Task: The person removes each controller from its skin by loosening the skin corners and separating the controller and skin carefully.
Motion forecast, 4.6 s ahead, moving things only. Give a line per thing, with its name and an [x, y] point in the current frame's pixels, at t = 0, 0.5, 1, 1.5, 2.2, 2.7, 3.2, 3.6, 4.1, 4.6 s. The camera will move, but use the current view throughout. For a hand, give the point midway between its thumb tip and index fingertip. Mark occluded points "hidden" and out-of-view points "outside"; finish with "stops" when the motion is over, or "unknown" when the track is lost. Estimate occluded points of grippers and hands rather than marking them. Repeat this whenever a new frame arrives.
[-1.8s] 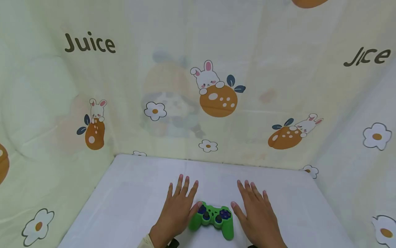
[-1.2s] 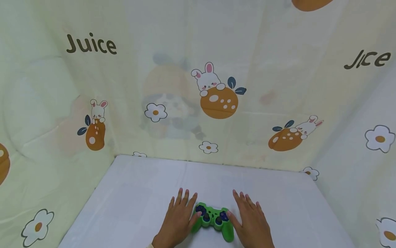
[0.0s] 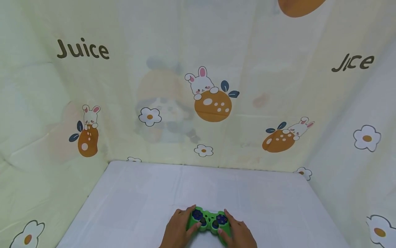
dark blue game controller: [209, 218] [209, 219] [209, 217] [207, 218] [207, 221] [205, 217] [203, 224] stops
green silicone controller skin: [209, 223] [209, 223] [209, 221] [207, 221] [207, 225] [204, 221] [203, 228] [203, 232] stops
left hand: [205, 212] [204, 213] [202, 211] [200, 212] [202, 211] [197, 210] [200, 217] [207, 225] stops
right hand: [226, 218] [228, 219] [228, 216] [226, 216] [226, 215] [224, 215] [222, 223] [220, 226] [213, 224] [215, 224]

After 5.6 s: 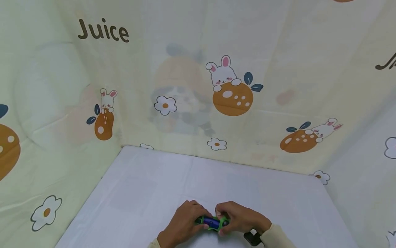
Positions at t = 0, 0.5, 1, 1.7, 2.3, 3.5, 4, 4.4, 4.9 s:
left hand: [217, 219] [218, 216] [218, 215] [219, 214] [219, 215] [214, 210] [207, 208] [203, 209] [212, 215]
right hand: [227, 223] [231, 221] [234, 228] [224, 216] [222, 219] stops

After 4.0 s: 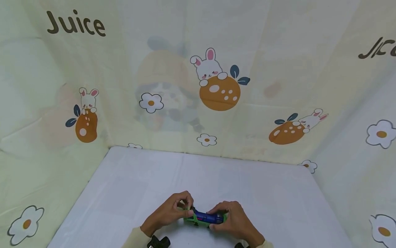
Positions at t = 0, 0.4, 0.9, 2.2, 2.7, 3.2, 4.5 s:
dark blue game controller: [206, 217] [206, 217] [206, 217] [206, 218] [206, 217] [205, 213] [207, 203]
green silicone controller skin: [204, 223] [204, 222] [204, 223] [204, 224] [205, 222] [203, 219] [206, 209]
left hand: [198, 206] [194, 207] [204, 213] [203, 214] [201, 210] [195, 209] [198, 199]
right hand: [214, 216] [214, 215] [214, 216] [214, 217] [214, 214] [214, 211] [228, 206]

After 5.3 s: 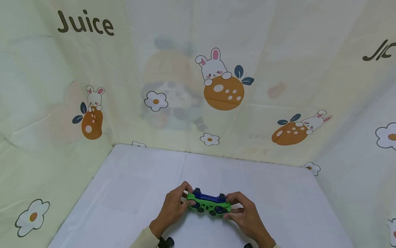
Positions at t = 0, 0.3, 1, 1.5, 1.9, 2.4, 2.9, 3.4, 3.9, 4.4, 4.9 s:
dark blue game controller: [209, 200] [209, 201] [209, 201] [209, 200] [206, 208] stops
green silicone controller skin: [209, 205] [208, 207] [209, 207] [208, 203] [205, 211] stops
left hand: [200, 196] [201, 198] [201, 198] [200, 193] [198, 198] [200, 198] [198, 201] [197, 202] [198, 202] [198, 204] [204, 200]

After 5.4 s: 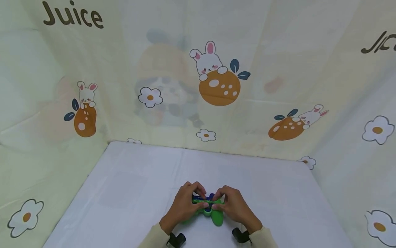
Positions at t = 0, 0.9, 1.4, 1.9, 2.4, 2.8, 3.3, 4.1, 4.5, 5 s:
dark blue game controller: [203, 201] [203, 201] [205, 201] [205, 202] [206, 203] [206, 204] [206, 206] [204, 205] [198, 205] [195, 205]
green silicone controller skin: [204, 210] [206, 211] [206, 211] [203, 212] [204, 212] [204, 213] [205, 215] [203, 213] [198, 212] [194, 211]
left hand: [213, 197] [215, 199] [214, 201] [213, 199] [213, 205] [210, 210] [209, 210] [207, 206] [201, 203] [201, 202]
right hand: [219, 201] [217, 198] [217, 200] [215, 204] [215, 208] [216, 211] [217, 214] [217, 208] [206, 204] [202, 207]

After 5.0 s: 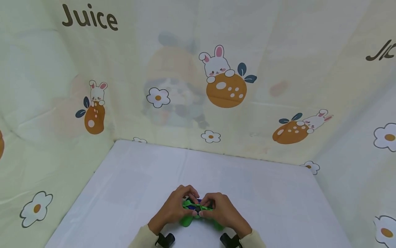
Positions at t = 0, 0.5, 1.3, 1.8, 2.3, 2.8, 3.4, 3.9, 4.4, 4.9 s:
left hand: [204, 202] [204, 203] [204, 204] [201, 205] [196, 203] [196, 203] [196, 205] [196, 206] [195, 213] [194, 206]
right hand: [206, 207] [206, 207] [204, 210] [207, 209] [213, 203] [223, 210] [226, 213] [226, 213] [226, 215] [227, 211]

